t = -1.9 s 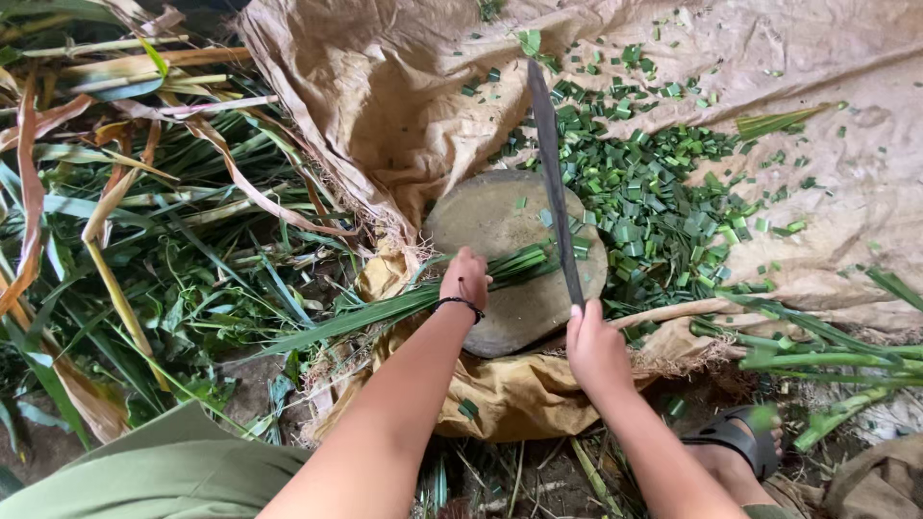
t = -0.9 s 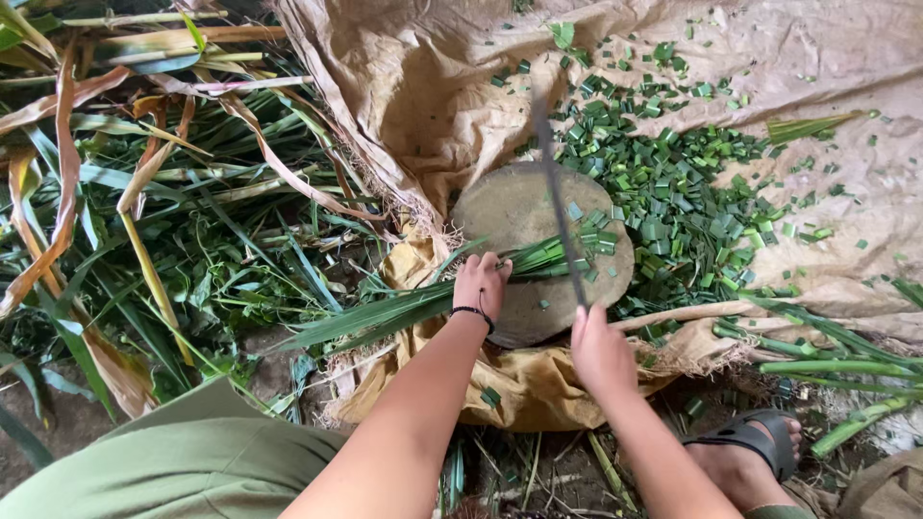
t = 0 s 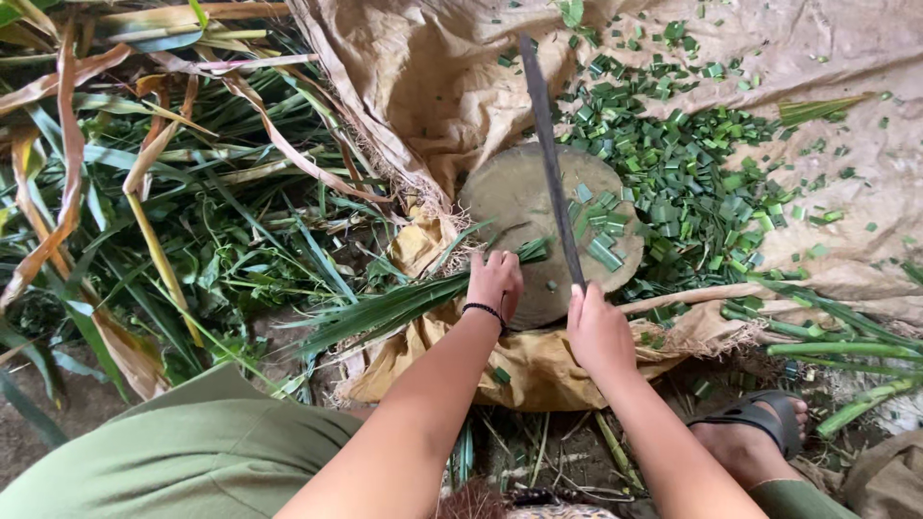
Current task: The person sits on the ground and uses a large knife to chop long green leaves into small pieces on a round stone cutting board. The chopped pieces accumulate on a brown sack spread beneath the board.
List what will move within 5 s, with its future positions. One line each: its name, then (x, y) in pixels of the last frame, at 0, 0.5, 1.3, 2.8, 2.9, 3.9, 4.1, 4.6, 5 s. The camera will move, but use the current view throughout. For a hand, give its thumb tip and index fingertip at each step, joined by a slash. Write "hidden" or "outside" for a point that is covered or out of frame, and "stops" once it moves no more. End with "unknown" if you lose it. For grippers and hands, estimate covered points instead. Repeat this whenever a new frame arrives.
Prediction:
large knife with black handle: (555, 185) (541, 207) (525, 195) (633, 215) (636, 216) (611, 210) stops
bundle of long green leaves: (425, 296) (422, 302) (410, 315) (474, 287) (476, 285) (471, 272) (470, 277) (389, 295) (417, 255)
left hand: (511, 268)/(512, 258) (493, 270)/(493, 265) (473, 261)/(476, 260) (538, 251)/(550, 235) (540, 249)/(552, 234) (531, 239)/(545, 221) (523, 242)/(536, 228) (422, 251)/(422, 238) (467, 202)/(481, 178)
right hand: (575, 295)/(585, 306) (561, 302)/(573, 315) (545, 292)/(554, 308) (621, 258)/(640, 232) (621, 249)/(639, 223) (763, 190)/(784, 197) (904, 174)/outside (548, 265)/(550, 243) (574, 276)/(606, 235)

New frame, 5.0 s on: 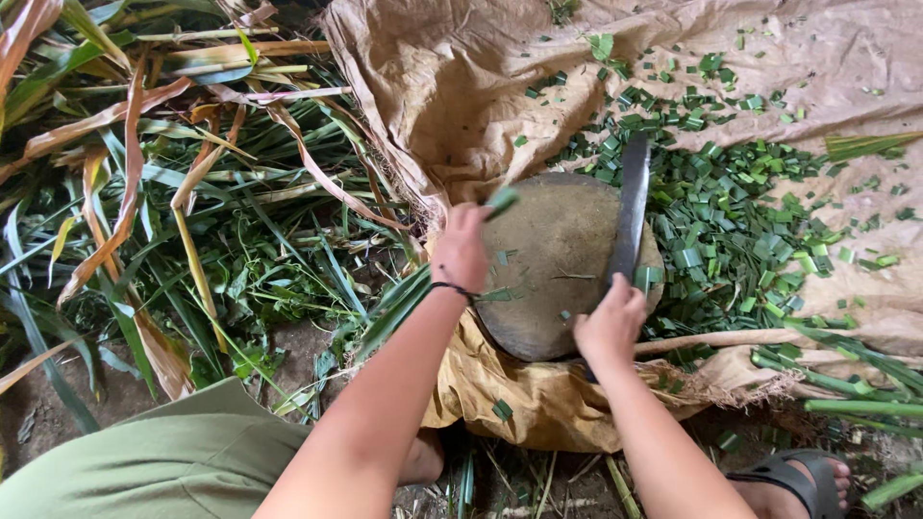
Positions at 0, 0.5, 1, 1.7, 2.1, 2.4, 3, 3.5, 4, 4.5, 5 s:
large knife with black handle: (626, 252) (681, 289) (643, 280) (641, 286) (659, 281) (670, 264) (631, 291) (618, 276) (595, 263) (576, 297) (560, 309)
bundle of long green leaves: (418, 285) (516, 298) (531, 301) (521, 300) (534, 298) (536, 298) (540, 297) (527, 297) (517, 295) (506, 303) (506, 306)
left hand: (472, 234)/(487, 212) (575, 289)/(595, 267) (603, 286)/(611, 281) (566, 310)/(585, 287) (568, 308)/(591, 289) (567, 298)/(577, 289) (548, 304)/(563, 285) (543, 303)/(553, 295) (525, 299)/(530, 282) (526, 303)/(531, 291) (517, 308)/(521, 304)
right hand: (582, 317)/(619, 276) (674, 358)/(696, 316) (654, 367)/(664, 314) (663, 357)/(664, 303) (673, 357)/(676, 303) (675, 363)/(691, 308) (646, 370)/(653, 314) (632, 360)/(642, 306) (618, 364)/(624, 309) (609, 374)/(607, 317) (602, 388)/(595, 330)

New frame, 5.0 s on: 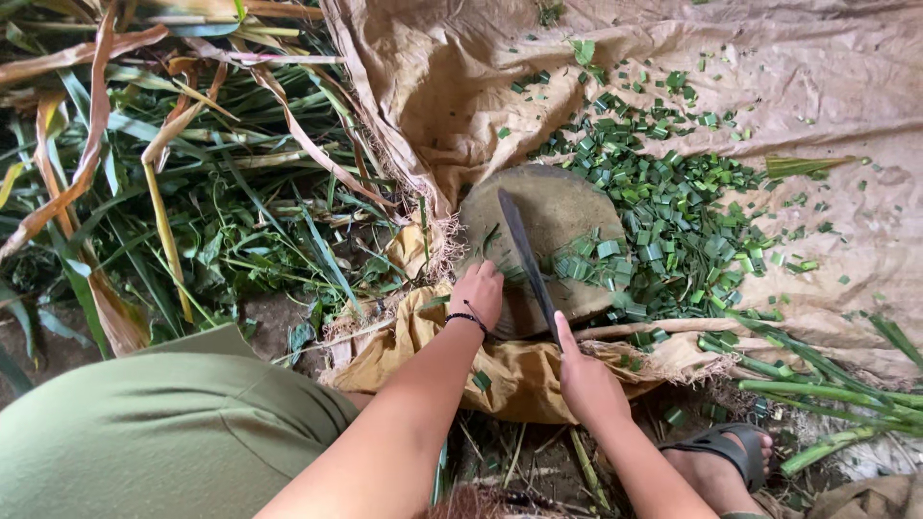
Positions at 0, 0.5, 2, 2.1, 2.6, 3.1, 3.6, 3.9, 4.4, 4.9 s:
large knife with black handle: (539, 288) (530, 267) (502, 282) (502, 284) (485, 289) (493, 288) (668, 276) (690, 283) (599, 229) (479, 183)
bundle of long green leaves: (483, 285) (493, 272) (476, 276) (474, 280) (467, 285) (465, 263) (541, 246) hidden hidden hidden
left hand: (494, 288)/(497, 284) (478, 280)/(486, 274) (471, 284)/(460, 285) (469, 286)/(459, 287) (460, 292)/(459, 291) (461, 269)/(453, 271) (542, 252)/(535, 247) (643, 195)/(632, 161) (306, 204)/(314, 178) (260, 216)/(266, 204)
right hand: (573, 362)/(569, 309) (559, 351)/(559, 296) (542, 360)/(529, 305) (542, 361)/(527, 308) (527, 360)/(510, 306) (541, 360)/(526, 308) (674, 339)/(687, 293) (680, 321)/(712, 285) (589, 265)/(593, 237) (466, 208)/(469, 203)

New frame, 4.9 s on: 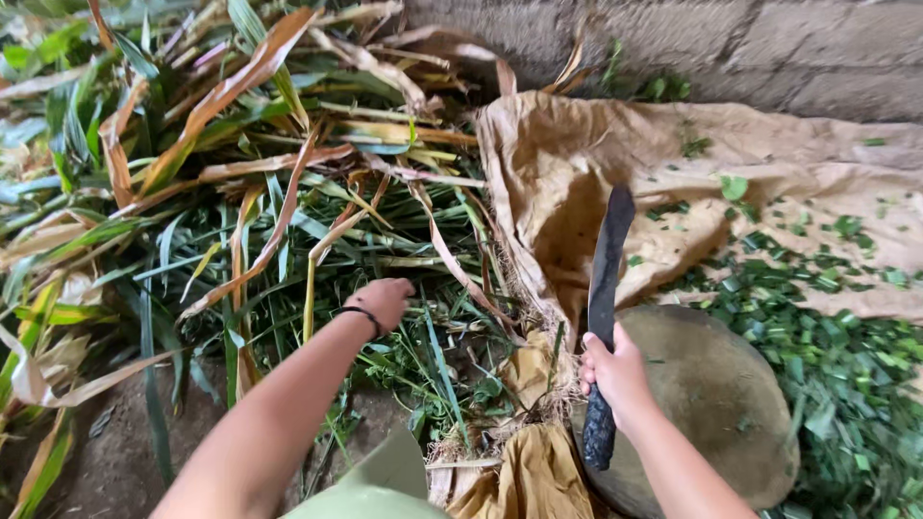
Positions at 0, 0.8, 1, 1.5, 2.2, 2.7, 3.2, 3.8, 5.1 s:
large knife with black handle: (601, 314) (593, 288) (596, 302) (709, 370) outside outside (893, 446) (770, 436) (803, 457)
long green stalk with leaves: hidden (414, 287) (387, 281) (542, 352) (691, 386) (636, 380) (617, 403) (609, 387) (553, 381)
left hand: (405, 301)/(411, 292) (401, 289)/(407, 286) (414, 293)/(415, 292) (672, 384)/(665, 380) (619, 404)/(607, 355) (642, 397)/(605, 377) (695, 429)/(659, 394) (640, 422)/(642, 387) (617, 407)/(625, 400)
right hand: (585, 335)/(589, 330) (575, 315)/(580, 311) (577, 330)/(581, 318) (699, 391)/(693, 412) outside outside outside outside/(798, 474) (760, 504)/(770, 499)

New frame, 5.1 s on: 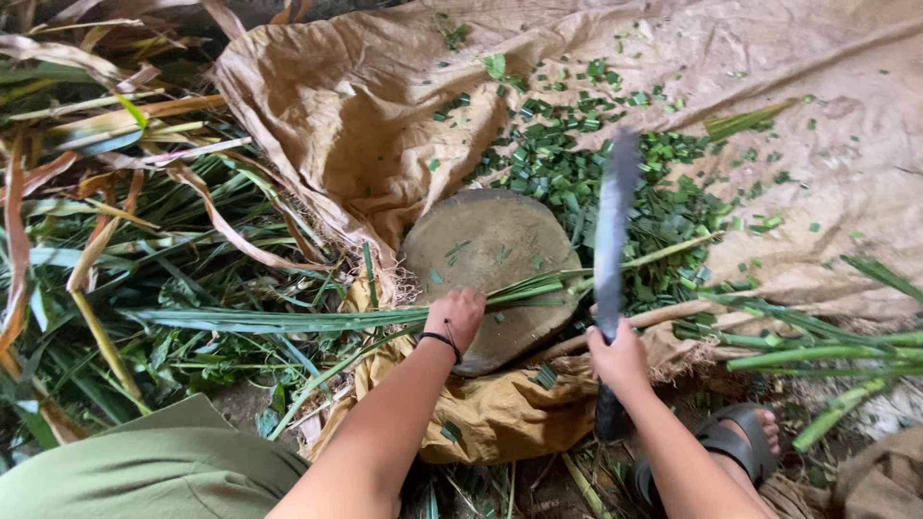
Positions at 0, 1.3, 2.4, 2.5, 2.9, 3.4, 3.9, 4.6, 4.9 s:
large knife with black handle: (609, 281) (628, 286) (580, 286) (568, 293) (620, 272) (625, 265) (656, 278) (769, 280) (636, 214)
pale green stem piece: (656, 255) (800, 322) (746, 308) (746, 308) (746, 308) (746, 308) (746, 308) hidden hidden
left hand: (471, 310)/(477, 301) (480, 302)/(484, 298) (472, 305)/(476, 304) (472, 305)/(476, 303) (470, 306)/(474, 303) (472, 308)/(477, 305) (475, 307)/(480, 304) (490, 305)/(490, 301) (491, 302)/(487, 297)
right hand: (591, 331)/(599, 323) (682, 315)/(675, 307) (584, 339)/(596, 346) (574, 348)/(588, 356) (608, 327)/(631, 296) (636, 318)/(651, 296) (657, 319)/(673, 305) (778, 312)/(796, 297) (642, 297)/(663, 239)

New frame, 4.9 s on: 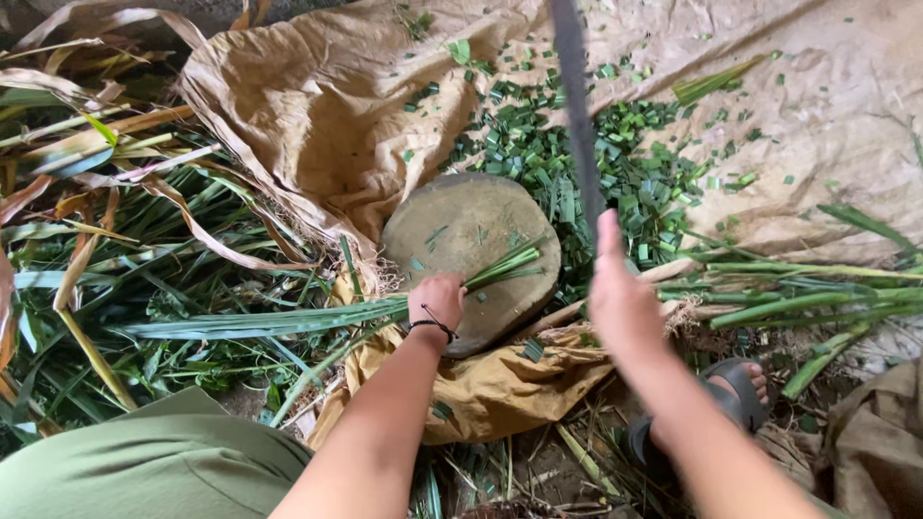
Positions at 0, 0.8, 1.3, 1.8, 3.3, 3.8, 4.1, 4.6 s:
large knife with black handle: (590, 187) (522, 251) (518, 257) (506, 264) (481, 277) (465, 275) (450, 267) (555, 261)
long green stalk with leaves: (375, 308) (352, 313) (351, 316) (352, 316) (328, 321) (320, 323) (312, 314) (306, 331)
left hand: (463, 291)/(459, 287) (456, 297)/(461, 284) (452, 290)/(454, 288) (447, 301)/(452, 296) (434, 294)/(441, 291) (433, 290)/(440, 290) (436, 281)/(440, 280) (434, 312)/(432, 306)
right hand: (604, 270)/(617, 210) (548, 318)/(546, 265) (535, 321)/(539, 269) (533, 335)/(528, 278) (508, 341)/(504, 284) (496, 340)/(490, 282) (489, 347)/(476, 288) (578, 317)/(576, 266)

